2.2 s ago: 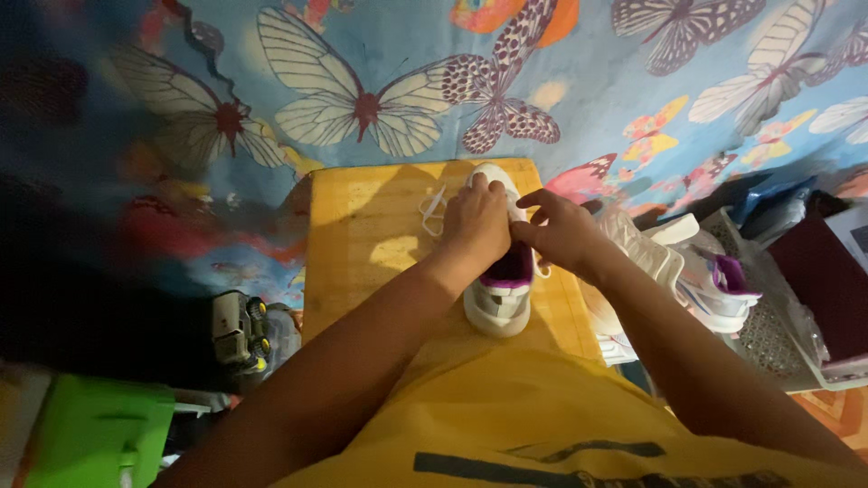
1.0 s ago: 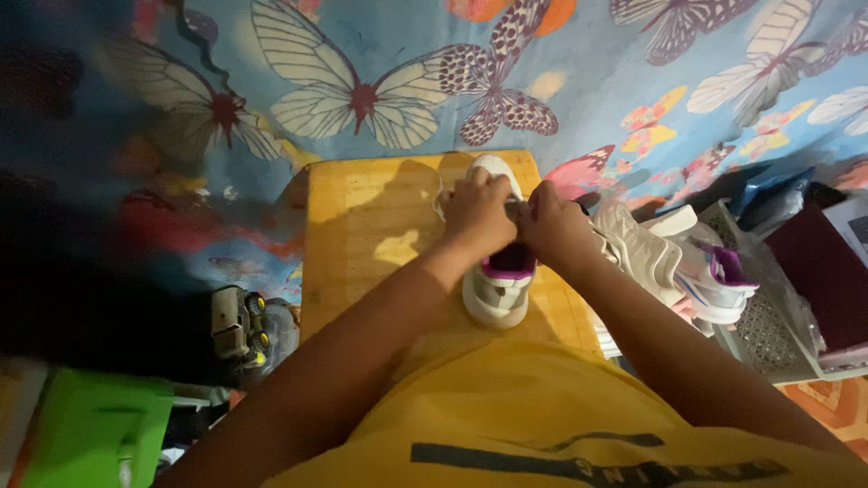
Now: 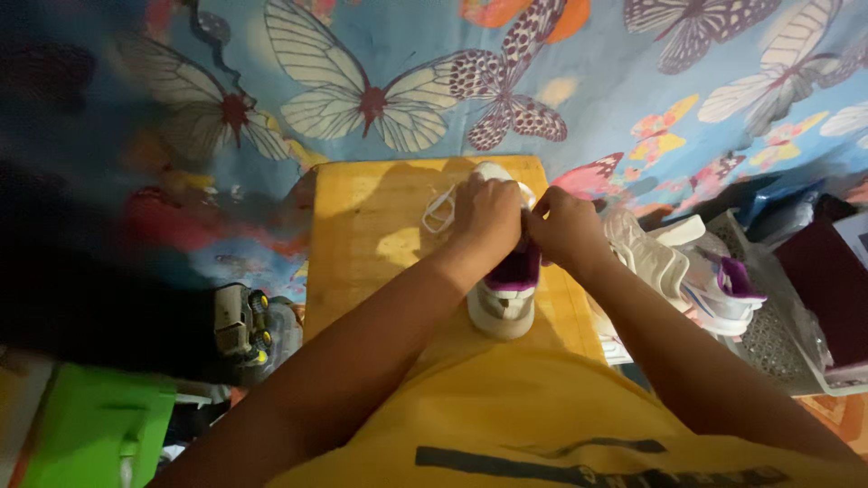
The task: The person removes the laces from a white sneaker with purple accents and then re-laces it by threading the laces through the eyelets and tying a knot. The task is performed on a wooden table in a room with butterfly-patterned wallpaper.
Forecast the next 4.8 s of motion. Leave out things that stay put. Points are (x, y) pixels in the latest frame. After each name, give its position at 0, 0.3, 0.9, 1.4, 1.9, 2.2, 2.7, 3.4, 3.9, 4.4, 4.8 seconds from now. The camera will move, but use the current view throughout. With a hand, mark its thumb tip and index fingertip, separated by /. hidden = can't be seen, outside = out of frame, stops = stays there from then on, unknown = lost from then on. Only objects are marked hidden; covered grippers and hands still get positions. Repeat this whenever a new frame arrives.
white shoelace: (445, 207) (497, 192) (451, 202) (484, 192) (470, 195) (437, 202) (419, 204) (431, 217) stops
left hand: (514, 210)/(509, 203) (470, 177)/(467, 180) (521, 205)/(519, 203) (462, 174)/(453, 178) (439, 183)/(416, 173) (518, 198)/(512, 196) (497, 182)/(491, 181) (505, 200)/(502, 174) (500, 206)/(498, 181) (492, 210)/(493, 185) (500, 212)/(498, 196)
right hand: (519, 209)/(539, 219) (534, 213)/(551, 225) (528, 206)/(543, 222) (539, 213)/(549, 222) (535, 209)/(544, 218) (527, 203)/(546, 217) (536, 211)/(548, 220) (502, 214)/(496, 189) (508, 206)/(508, 195) (547, 194)/(548, 185) (499, 207)/(501, 195)

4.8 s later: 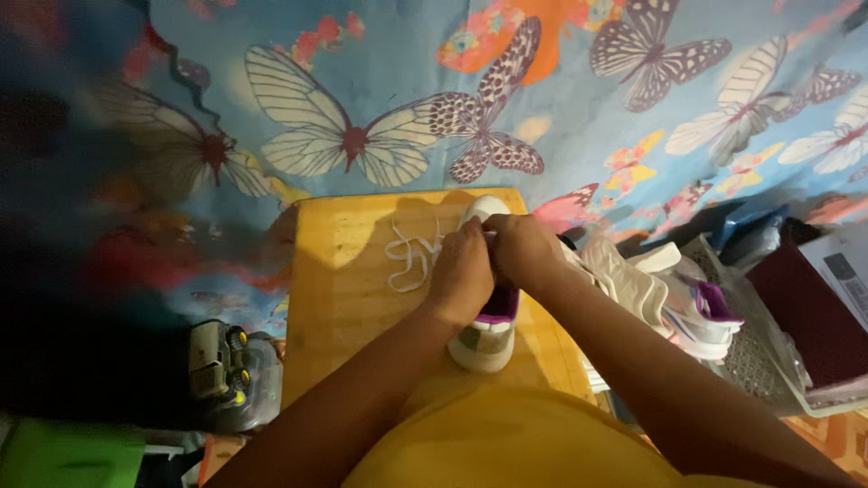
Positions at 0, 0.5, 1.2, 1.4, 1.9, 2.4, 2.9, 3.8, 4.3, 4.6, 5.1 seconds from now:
white shoelace: (419, 255) (417, 253) (419, 252) (415, 248) (473, 227) (501, 246) (500, 250) (500, 229) (500, 229) (499, 237) (508, 219)
left hand: (483, 246)/(481, 230) (474, 256)/(470, 218) (479, 246)/(471, 210) (483, 245)/(476, 223) (462, 248)/(456, 211) (474, 252)/(476, 216) (484, 255)/(479, 236) (505, 252)/(494, 208) (496, 240)/(492, 238) (488, 238)/(490, 224) (498, 243)/(493, 229)
right hand: (482, 240)/(483, 228) (506, 216)/(510, 215) (504, 239)/(495, 215) (488, 238)/(484, 226) (626, 183)/(622, 181) (522, 244)/(527, 236) (494, 269)/(502, 250) (508, 225)/(504, 221) (510, 234)/(500, 212) (496, 248)/(500, 227) (518, 218)/(510, 218)

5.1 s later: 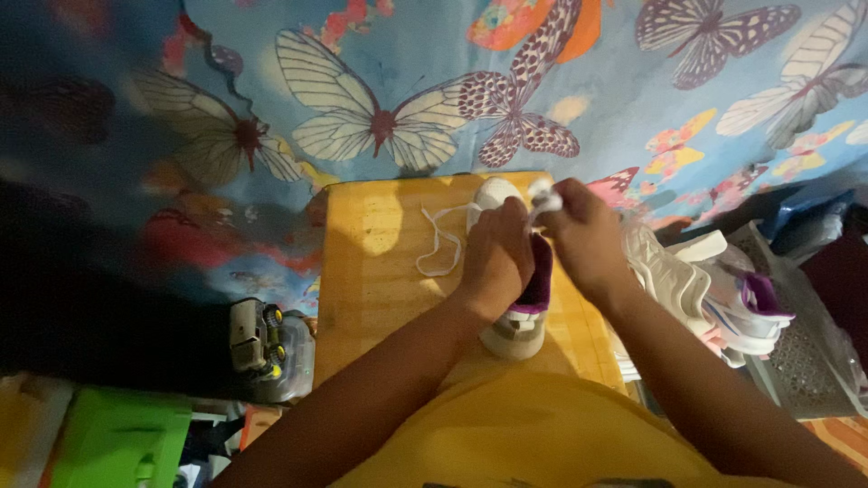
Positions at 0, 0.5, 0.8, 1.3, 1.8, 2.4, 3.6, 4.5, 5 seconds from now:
white shoelace: (538, 206) (536, 225) (529, 227) (549, 217) (527, 225) (519, 274) (540, 203) (535, 236) (543, 192)
left hand: (528, 230)/(522, 215) (516, 229)/(518, 212) (527, 231)/(521, 202) (529, 230)/(525, 222) (518, 218)/(508, 204) (510, 267)/(551, 235) (497, 222)/(483, 194) (532, 200)/(536, 196) (500, 255)/(489, 188)
right hand: (549, 205)/(541, 205) (541, 232)/(532, 200) (528, 221)/(534, 211) (563, 188)/(549, 185) (540, 239)/(517, 180) (568, 196)/(552, 185) (584, 195)/(577, 194) (511, 218)/(510, 211) (559, 160)/(558, 158)

